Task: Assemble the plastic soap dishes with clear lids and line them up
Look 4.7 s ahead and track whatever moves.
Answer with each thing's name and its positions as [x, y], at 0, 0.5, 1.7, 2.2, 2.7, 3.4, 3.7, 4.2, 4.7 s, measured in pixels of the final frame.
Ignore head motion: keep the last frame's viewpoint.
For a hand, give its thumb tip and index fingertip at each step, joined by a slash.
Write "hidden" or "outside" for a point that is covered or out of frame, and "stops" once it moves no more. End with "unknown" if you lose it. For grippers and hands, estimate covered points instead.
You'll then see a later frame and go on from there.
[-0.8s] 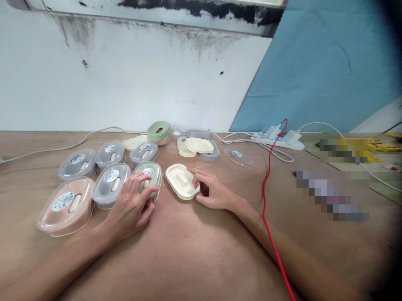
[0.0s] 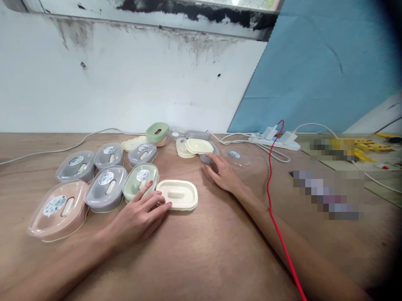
cream soap dish tray: [177, 195] [177, 197] [180, 208] [172, 206] [173, 211] stops
grey slotted soap dish body: [209, 155] [213, 159] [178, 187] [182, 189] [181, 193] [179, 196] stops
left hand: [161, 210]/[171, 206] [160, 210]/[171, 208] [160, 207]/[163, 210] [160, 204]/[165, 202] [157, 203]/[159, 198] [149, 195]/[153, 181] stops
right hand: [206, 166]/[203, 157] [210, 161]/[214, 162] [190, 198]/[190, 195] [182, 209]/[177, 184] [188, 211]/[178, 179] [187, 215]/[177, 183] stops

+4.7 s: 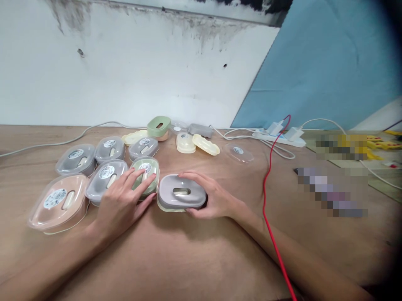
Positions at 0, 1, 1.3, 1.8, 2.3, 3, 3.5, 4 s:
grey slotted soap dish body: [182, 192] [181, 194] [181, 195] [181, 198] [181, 196] [180, 200] stops
left hand: [151, 190]/[154, 177] [158, 207]/[169, 193] [162, 208]/[168, 192] [162, 210]/[168, 192] [161, 208]/[168, 191] [165, 212]/[169, 195] stops
right hand: [188, 210]/[179, 177] [186, 214]/[176, 177] [188, 215]/[177, 177] [188, 218]/[178, 178] [186, 218]/[177, 178] [184, 225]/[174, 183] [184, 226]/[171, 184] [182, 230]/[170, 186]

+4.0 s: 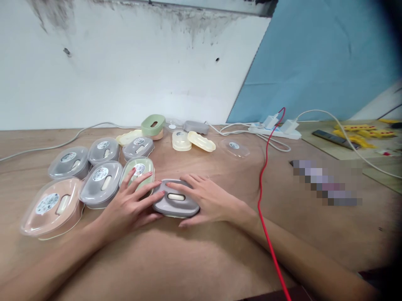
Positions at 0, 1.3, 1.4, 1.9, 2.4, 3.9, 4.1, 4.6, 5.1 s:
grey slotted soap dish body: [176, 200] [175, 194] [175, 194] [175, 194] [175, 194] [176, 195] [176, 194] [182, 174] [172, 181]
clear lid with sticker: [235, 148] [235, 148] [235, 148] [238, 144] [175, 174] [176, 190] [176, 189] [182, 169] [172, 176]
left hand: [160, 210]/[164, 194] [156, 208]/[163, 196] [157, 207]/[163, 195] [155, 207]/[164, 194] [155, 201]/[149, 176] [156, 204]/[161, 190] [155, 203]/[162, 187] [151, 200]/[161, 187] [156, 204]/[167, 187]
right hand: [178, 228]/[165, 185] [199, 159]/[198, 154] [210, 151]/[207, 149] [234, 146]/[245, 138] [191, 187]/[184, 168] [183, 211]/[176, 170] [183, 208]/[175, 174] [181, 193]/[184, 159] [175, 203]/[178, 178]

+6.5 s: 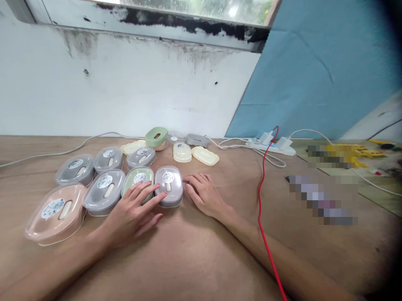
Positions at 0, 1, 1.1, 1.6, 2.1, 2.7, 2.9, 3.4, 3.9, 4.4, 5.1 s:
cream soap dish tray: [133, 147] [136, 141] [135, 129] [195, 176] [189, 186] [195, 176] [189, 181] [179, 179] [177, 184] [179, 187] [180, 187]
left hand: [157, 211]/[167, 195] [138, 145]/[131, 141] [139, 137]/[129, 132] [187, 168]/[179, 185] [176, 161]/[178, 186] [165, 189]/[171, 180] [163, 188]/[168, 178] [161, 192]/[161, 181] [166, 195]/[171, 186] [173, 199]/[178, 198] [173, 198]/[177, 198]
right hand: [186, 184]/[182, 183] [184, 185]/[182, 185] [185, 185]/[181, 185] [193, 181]/[212, 155] [192, 205]/[195, 169] [192, 189]/[201, 166] [187, 198]/[192, 174] [189, 198]/[183, 174] [188, 176]/[183, 171] [194, 148]/[198, 142] [204, 142]/[204, 142]

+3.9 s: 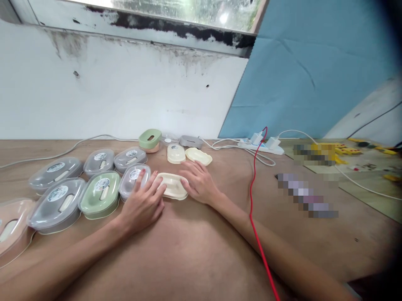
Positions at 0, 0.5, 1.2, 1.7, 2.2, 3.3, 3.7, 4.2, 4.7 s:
cream soap dish tray: [171, 186] [173, 189] [174, 189] [179, 196] [179, 199] [179, 199] hidden hidden hidden
grey slotted soap dish body: [190, 141] [189, 141] [197, 138] [180, 179] [180, 185] [179, 186] [178, 187] stops
left hand: [161, 197]/[165, 188] [167, 201]/[172, 200] [168, 200]/[172, 200] [167, 198]/[167, 195] [167, 195]/[168, 188] [167, 197]/[168, 191] [168, 198]/[167, 194] [168, 200]/[171, 198] [166, 200]/[170, 197]
right hand: [182, 177]/[178, 173] [189, 149]/[192, 143] [198, 143]/[198, 144] [185, 190]/[186, 190] [183, 204]/[183, 184] [185, 202]/[179, 184] [183, 201]/[178, 178] [187, 169]/[184, 161] [169, 156]/[177, 145]

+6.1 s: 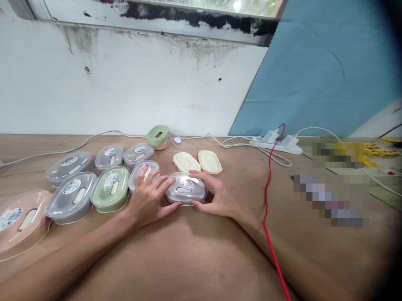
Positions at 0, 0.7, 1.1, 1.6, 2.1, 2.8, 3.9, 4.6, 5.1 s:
grey slotted soap dish body: [186, 191] [184, 194] [186, 191] [181, 188] [173, 181] [168, 176] stops
clear lid with sticker: [185, 186] [184, 190] [186, 186] [180, 183] [172, 176] [168, 172] stops
cream soap dish tray: [187, 163] [187, 163] [187, 163] [187, 163] [187, 163] [187, 163] [187, 163] [187, 163] [197, 175]
green slotted soap dish body: [158, 135] [158, 135] [158, 135] [158, 135] [158, 135] [158, 135] [198, 194] [188, 203] [186, 210]
left hand: [179, 199]/[176, 180] [181, 206]/[173, 187] [178, 199]/[175, 176] [177, 202]/[187, 189] [173, 193]/[172, 180] [168, 194]/[176, 175] [175, 198]/[171, 171] [181, 219]/[187, 206] [181, 236]/[187, 213]
right hand: [193, 203]/[189, 177] [191, 209]/[186, 181] [191, 209]/[187, 177] [189, 198]/[185, 172] [188, 200]/[185, 172] [172, 150]/[170, 140] [201, 187]/[209, 187] [219, 220]/[191, 179] [203, 179]/[199, 170]

